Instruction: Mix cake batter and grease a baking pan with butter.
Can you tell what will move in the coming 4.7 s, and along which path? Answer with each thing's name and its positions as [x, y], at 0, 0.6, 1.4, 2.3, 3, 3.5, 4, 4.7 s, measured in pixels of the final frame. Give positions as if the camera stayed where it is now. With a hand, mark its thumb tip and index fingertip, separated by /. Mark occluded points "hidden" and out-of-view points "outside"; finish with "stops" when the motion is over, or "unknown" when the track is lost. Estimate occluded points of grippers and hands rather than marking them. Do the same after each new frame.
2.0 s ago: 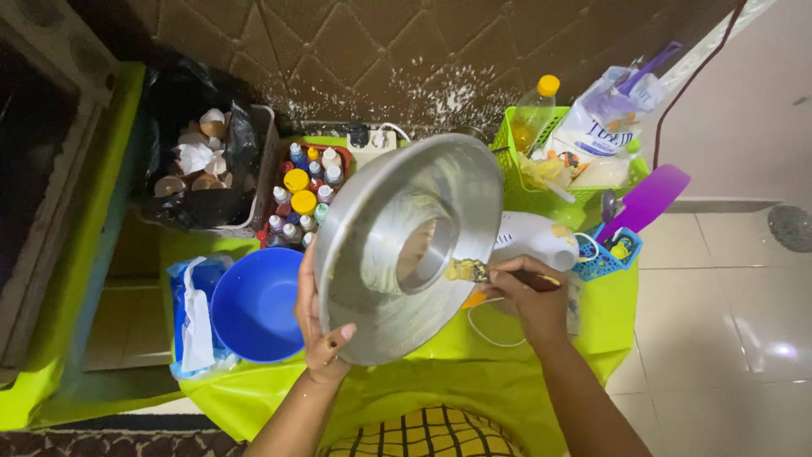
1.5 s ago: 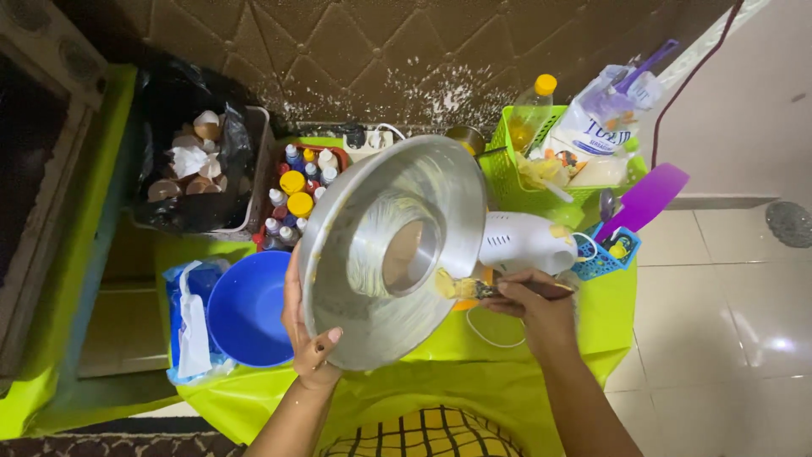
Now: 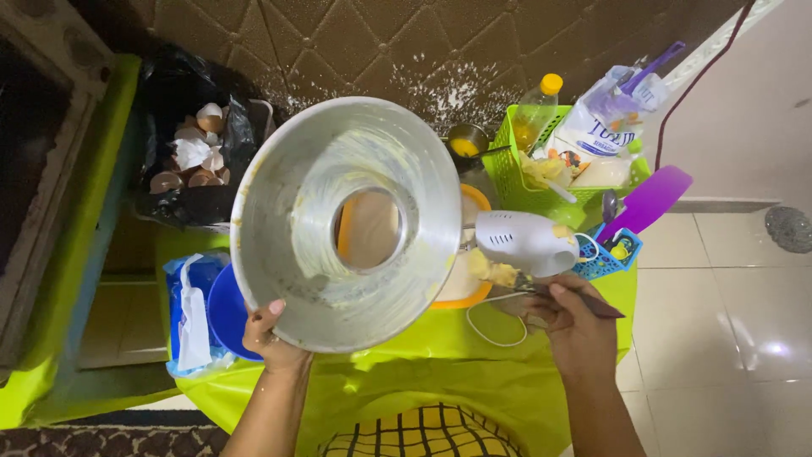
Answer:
aluminum ring cake pan: [348, 225] [360, 233] [304, 255] [302, 268] [325, 260] [340, 256] [365, 272] [370, 282]
red-handled pastry brush: [543, 289] [536, 292] [450, 238] [403, 278] [421, 264] [442, 257] [458, 231] [432, 236]
left hand: [279, 312]/[273, 294] [284, 322]/[268, 271] [245, 351]/[211, 246] [262, 344]/[224, 249] [267, 313]/[251, 228] [287, 308]/[272, 219] [305, 309]/[296, 222] [292, 298]/[293, 224]
right hand: [558, 293]/[556, 282] [555, 295]/[557, 289] [455, 236]/[456, 235] [408, 290]/[392, 278] [438, 283]/[423, 269] [464, 288]/[445, 272] [467, 275]/[454, 257] [437, 271]/[423, 248]

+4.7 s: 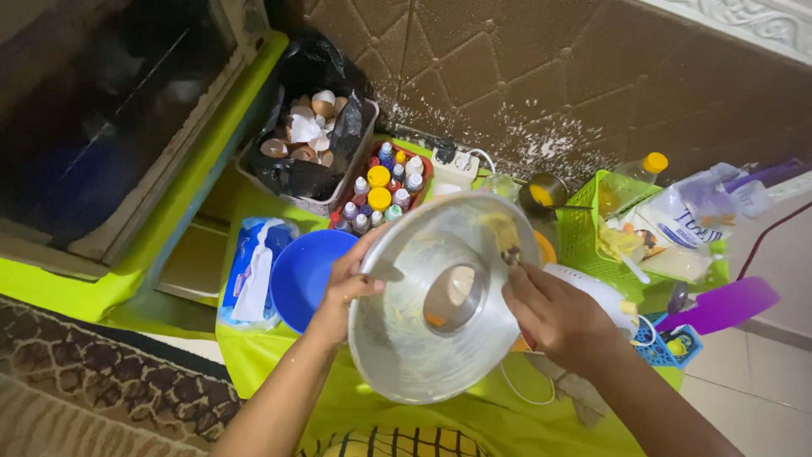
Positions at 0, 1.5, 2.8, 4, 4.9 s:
aluminum ring cake pan: [444, 297] [455, 317] [478, 319] [492, 328] [490, 275]
red-handled pastry brush: [516, 273] [528, 290] [584, 261] [537, 263] [483, 378]
left hand: [375, 288]/[389, 221] [365, 279]/[371, 279] [387, 300]/[404, 263] [399, 306]/[413, 278] [375, 315]/[396, 285]
right hand: [511, 308]/[505, 281] [526, 340]/[515, 307] [564, 252]/[580, 258] [532, 257]/[527, 257] [478, 396]/[485, 392]

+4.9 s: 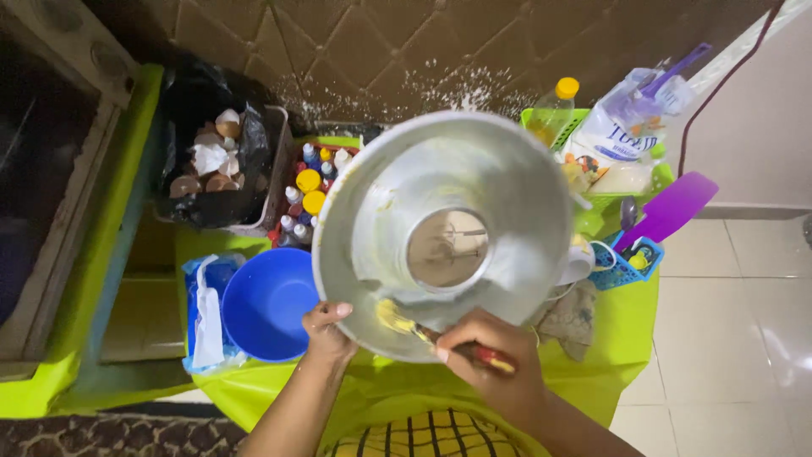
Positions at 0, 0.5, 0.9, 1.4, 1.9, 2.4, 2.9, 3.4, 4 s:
aluminum ring cake pan: [443, 236] [436, 219] [458, 228] [407, 198] [439, 234] [435, 235] [415, 226] [391, 198] [397, 201]
red-handled pastry brush: [441, 340] [439, 346] [422, 318] [492, 317] [519, 286] [522, 278] [492, 319] [448, 342] [441, 314]
left hand: [342, 311]/[356, 276] [343, 330]/[347, 311] [356, 328]/[363, 295] [334, 329]/[332, 288] [394, 360]/[334, 254] [383, 347]/[345, 251] [371, 335]/[329, 246] [358, 318]/[334, 257] [366, 308]/[348, 259]
right hand: [441, 359]/[446, 353] [448, 369]/[450, 365] [423, 338]/[434, 335] [489, 333]/[502, 329] [518, 288]/[522, 290] [505, 288]/[505, 281] [494, 335]/[497, 330] [450, 385]/[448, 373] [453, 373]/[444, 353]

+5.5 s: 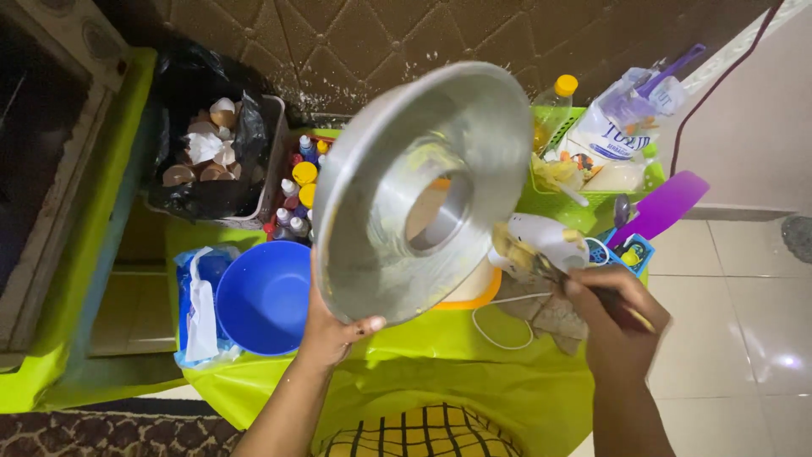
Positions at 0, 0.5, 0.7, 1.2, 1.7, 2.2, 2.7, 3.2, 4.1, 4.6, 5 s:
aluminum ring cake pan: [421, 193] [423, 203] [424, 211] [460, 232] [458, 240] [438, 223] [447, 235] [441, 232] [417, 226] [433, 235] [414, 218]
red-handled pastry brush: [566, 279] [479, 306] [513, 284] [435, 287] [444, 254] [433, 337] [418, 300] [426, 317] [443, 311] [428, 326] [479, 315]
left hand: [385, 326]/[330, 240] [381, 339]/[324, 237] [370, 338]/[331, 242] [367, 335]/[380, 274] [371, 317]/[375, 286] [323, 300]/[360, 266] [359, 328]/[368, 278] [372, 322]/[360, 243] [345, 286]/[353, 259] [354, 287]/[367, 265] [331, 284]/[351, 258]
right hand: [565, 291]/[577, 287] [496, 299]/[501, 299] [503, 292]/[507, 290] [449, 298]/[451, 299] [457, 268]/[458, 261] [429, 358]/[425, 349] [434, 306]/[422, 301] [427, 321]/[419, 318] [448, 336]/[439, 326] [444, 351]/[433, 337] [477, 335]/[469, 321]

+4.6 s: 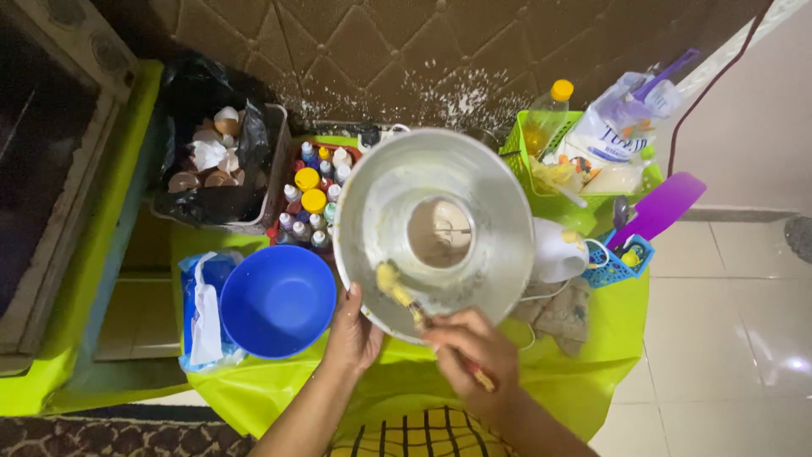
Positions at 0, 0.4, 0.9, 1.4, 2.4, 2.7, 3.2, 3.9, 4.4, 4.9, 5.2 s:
aluminum ring cake pan: [434, 235] [415, 218] [420, 234] [436, 269] [403, 263] [420, 267] [407, 271] [443, 315] [450, 298] [410, 273] [416, 279]
red-handled pastry brush: [429, 325] [479, 314] [520, 300] [492, 316] [504, 306] [506, 247] [502, 291] [448, 187] [468, 223] [567, 231] [527, 245]
left hand: [356, 287]/[369, 265] [333, 284]/[353, 258] [329, 308]/[342, 281] [348, 340]/[356, 241] [302, 323]/[305, 282] [323, 319]/[318, 258] [281, 244]/[313, 239] [349, 223]/[383, 225] [348, 211]/[382, 220] [319, 215]/[342, 208] [334, 224]/[356, 204]
right hand: [444, 349]/[433, 335] [477, 333]/[469, 319] [510, 320]/[512, 307] [488, 342]/[488, 332] [514, 320]/[522, 314] [496, 262]/[499, 256] [513, 327]/[507, 311] [465, 242]/[462, 235] [504, 270]/[480, 247] [587, 300]/[573, 291] [551, 283]/[547, 288]

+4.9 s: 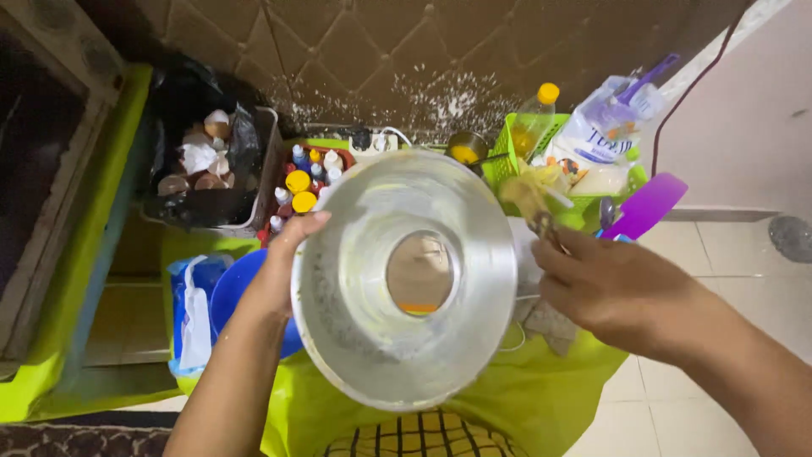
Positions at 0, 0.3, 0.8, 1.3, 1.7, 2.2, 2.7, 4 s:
aluminum ring cake pan: [403, 281] [409, 286] [402, 282] [393, 259] [402, 259] [407, 264] [400, 240] [408, 250]
red-handled pastry brush: [553, 236] [516, 250] [520, 261] [510, 251] [522, 240] [495, 252] [485, 305] [502, 279]
left hand: [314, 224]/[336, 219] [328, 233]/[349, 215] [334, 243]/[345, 195] [323, 255]/[328, 181] [336, 281]/[340, 188] [334, 296]/[341, 198] [320, 314]/[309, 204] [321, 339]/[305, 221]
right hand: [575, 303]/[560, 294] [539, 287]/[536, 292] [551, 297]/[546, 304] [529, 294]/[502, 286] [526, 270]/[520, 259] [501, 295]/[492, 277] [501, 314]/[499, 305] [496, 308]/[494, 290]

